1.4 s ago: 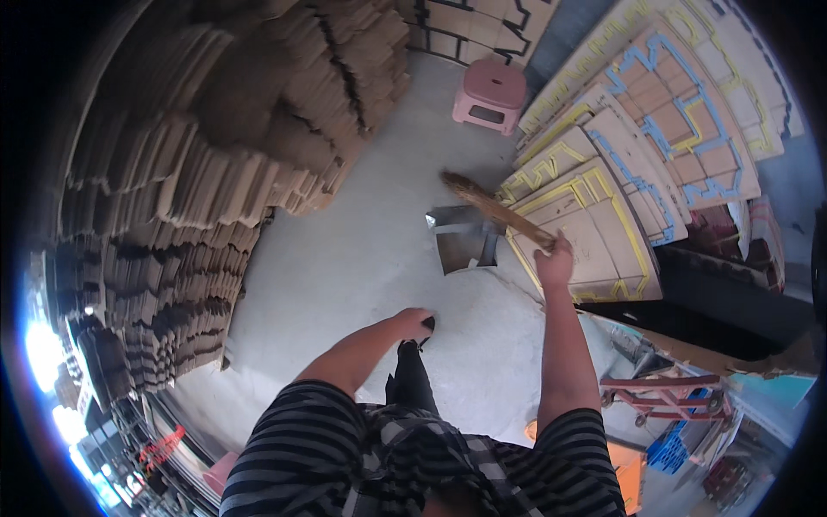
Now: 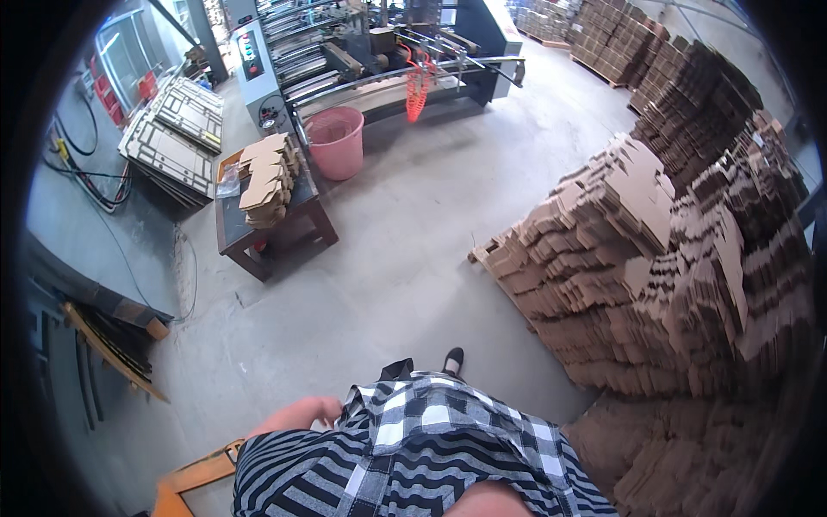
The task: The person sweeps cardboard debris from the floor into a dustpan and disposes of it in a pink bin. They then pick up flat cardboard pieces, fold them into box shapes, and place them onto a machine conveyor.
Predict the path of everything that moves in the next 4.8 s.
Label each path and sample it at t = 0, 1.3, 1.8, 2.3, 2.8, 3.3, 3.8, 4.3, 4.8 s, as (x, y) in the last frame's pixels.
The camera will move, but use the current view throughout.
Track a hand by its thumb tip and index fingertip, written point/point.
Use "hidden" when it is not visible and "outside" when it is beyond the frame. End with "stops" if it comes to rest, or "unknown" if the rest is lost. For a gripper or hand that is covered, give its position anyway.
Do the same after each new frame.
left hand: (339, 421)/(343, 419) (363, 213)/(363, 213) (345, 219)/(340, 224) (305, 231)/(304, 247) (260, 223)/(260, 242) (254, 218)/(252, 234) (252, 207)/(253, 221) (249, 191)/(224, 211) (266, 199)/(237, 208)
right hand: (515, 413)/(518, 410) (489, 197)/(493, 199) (475, 150)/(479, 152) (371, 129)/(371, 133) (287, 126)/(291, 129) (273, 150)/(280, 153) (264, 146)/(269, 151) (280, 130)/(271, 137) (280, 133)/(262, 136)

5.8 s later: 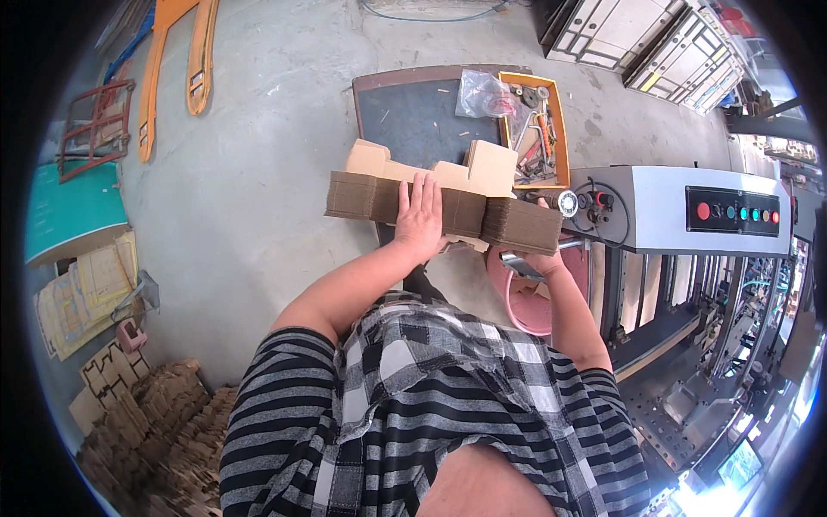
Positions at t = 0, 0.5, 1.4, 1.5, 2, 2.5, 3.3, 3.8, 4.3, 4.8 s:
stack of flat cardboard box blanks: (445, 212) (449, 208) (445, 209) (445, 211) (450, 207) (451, 204) (449, 207) (445, 202) (487, 230) (615, 430)
left hand: (446, 238)/(435, 184) (440, 228)/(438, 181) (437, 228)/(440, 183) (435, 228)/(440, 182) (433, 218)/(446, 179) (440, 222)/(441, 171) (437, 215)/(444, 177) (429, 219)/(431, 178) (465, 278)/(503, 244) (497, 331)/(541, 320)
right hand: (508, 245)/(513, 216) (548, 250)/(566, 210) (466, 271)/(476, 231) (469, 277)/(478, 243) (523, 255)/(545, 213) (514, 258)/(517, 228) (534, 241)/(536, 212) (434, 208)/(450, 181) (474, 234)/(498, 213) (584, 443)/(594, 428)

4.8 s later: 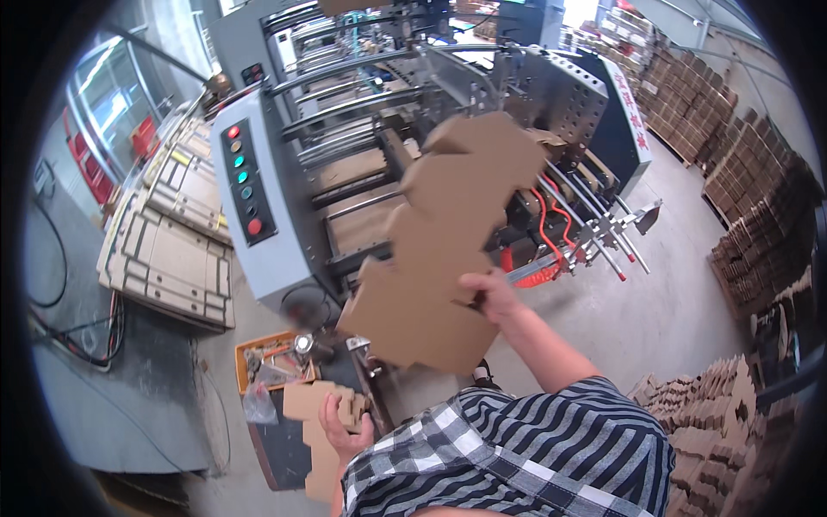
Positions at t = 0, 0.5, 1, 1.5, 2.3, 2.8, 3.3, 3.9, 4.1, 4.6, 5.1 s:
stack of flat cardboard box blanks: (442, 246) (562, 151) (536, 151) (518, 141) (511, 148) (509, 156) (510, 159) (515, 137) stops
left hand: (364, 417)/(332, 397) (444, 307)/(424, 274) (450, 293)/(429, 261) (450, 300)/(427, 267) (442, 318)/(422, 292) (448, 321)/(426, 298) (443, 323)/(426, 297) (445, 313)/(428, 290) (451, 306)/(436, 282) (444, 315)/(429, 290) (440, 321)/(427, 295)
right hand: (464, 281)/(456, 267) (579, 156)/(572, 159) (547, 149)/(543, 157) (524, 135)/(521, 138) (553, 132)/(554, 148) (534, 127)/(541, 147) (557, 130)/(564, 154) (539, 166)/(540, 172) (513, 191)/(521, 195) (508, 189)/(517, 194) (564, 165)/(564, 166)

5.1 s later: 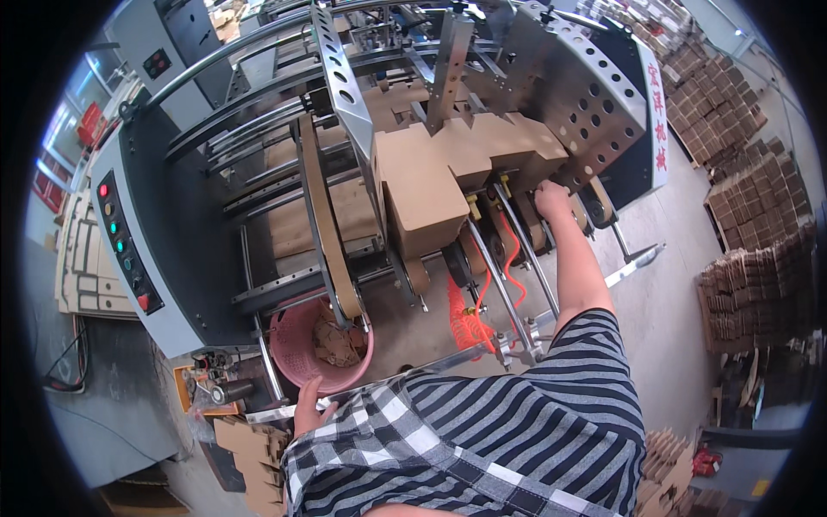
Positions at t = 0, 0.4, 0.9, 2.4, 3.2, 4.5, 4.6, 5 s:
stack of flat cardboard box blanks: (255, 459) (255, 459) (255, 459) (255, 459) (256, 464) (253, 473) (253, 474) (250, 480)
left hand: (334, 404)/(318, 377) (326, 408)/(310, 382) (332, 403)/(317, 378) (281, 506)/(286, 514) (270, 493)/(271, 493) (283, 511)/(259, 513) stops
right hand: (540, 189)/(540, 188) (528, 186)/(532, 186) (544, 177)/(546, 178) (258, 406)/(268, 399) (254, 421)/(262, 409) (272, 418)/(256, 408) (272, 418)/(250, 407) (260, 432)/(246, 425)

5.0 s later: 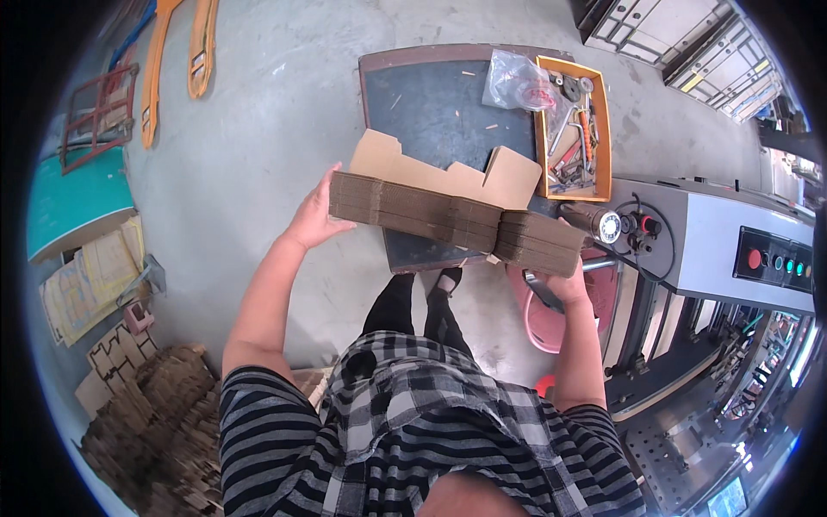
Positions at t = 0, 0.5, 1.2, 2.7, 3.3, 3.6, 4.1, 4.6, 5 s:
stack of flat cardboard box blanks: (455, 222) (455, 218) (460, 214) (451, 214) (453, 207) stops
left hand: (352, 224)/(338, 163) (353, 215)/(339, 161) (354, 199)/(348, 152) (440, 218)/(450, 178) unknown
right hand: (532, 262)/(541, 232) (533, 257)/(553, 223) (540, 258)/(552, 229) (530, 248)/(546, 218) (529, 249)/(561, 204) (528, 248)/(557, 204) (526, 247)/(552, 206) (530, 248)/(545, 212) (540, 248)/(556, 208)

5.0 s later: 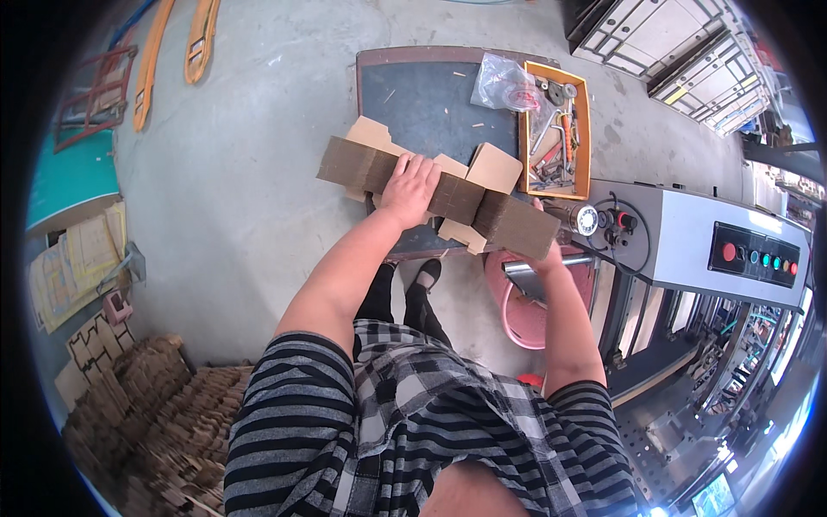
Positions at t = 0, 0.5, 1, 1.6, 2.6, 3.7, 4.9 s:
stack of flat cardboard box blanks: (439, 195) (435, 196) (480, 178) (613, 472) (606, 481) (605, 473) (622, 463)
left hand: (425, 194)/(436, 164) (429, 200)/(433, 168) (499, 213)/(565, 175) outside/(602, 512) (571, 474)/(593, 460) (568, 461)/(589, 444) (568, 456)/(587, 441)
right hand: (517, 238)/(533, 201) (438, 200)/(451, 163) (465, 210)/(507, 180) (580, 498)/(596, 479) (602, 495)/(599, 486) (605, 485)/(603, 476) (625, 470)/(624, 461)

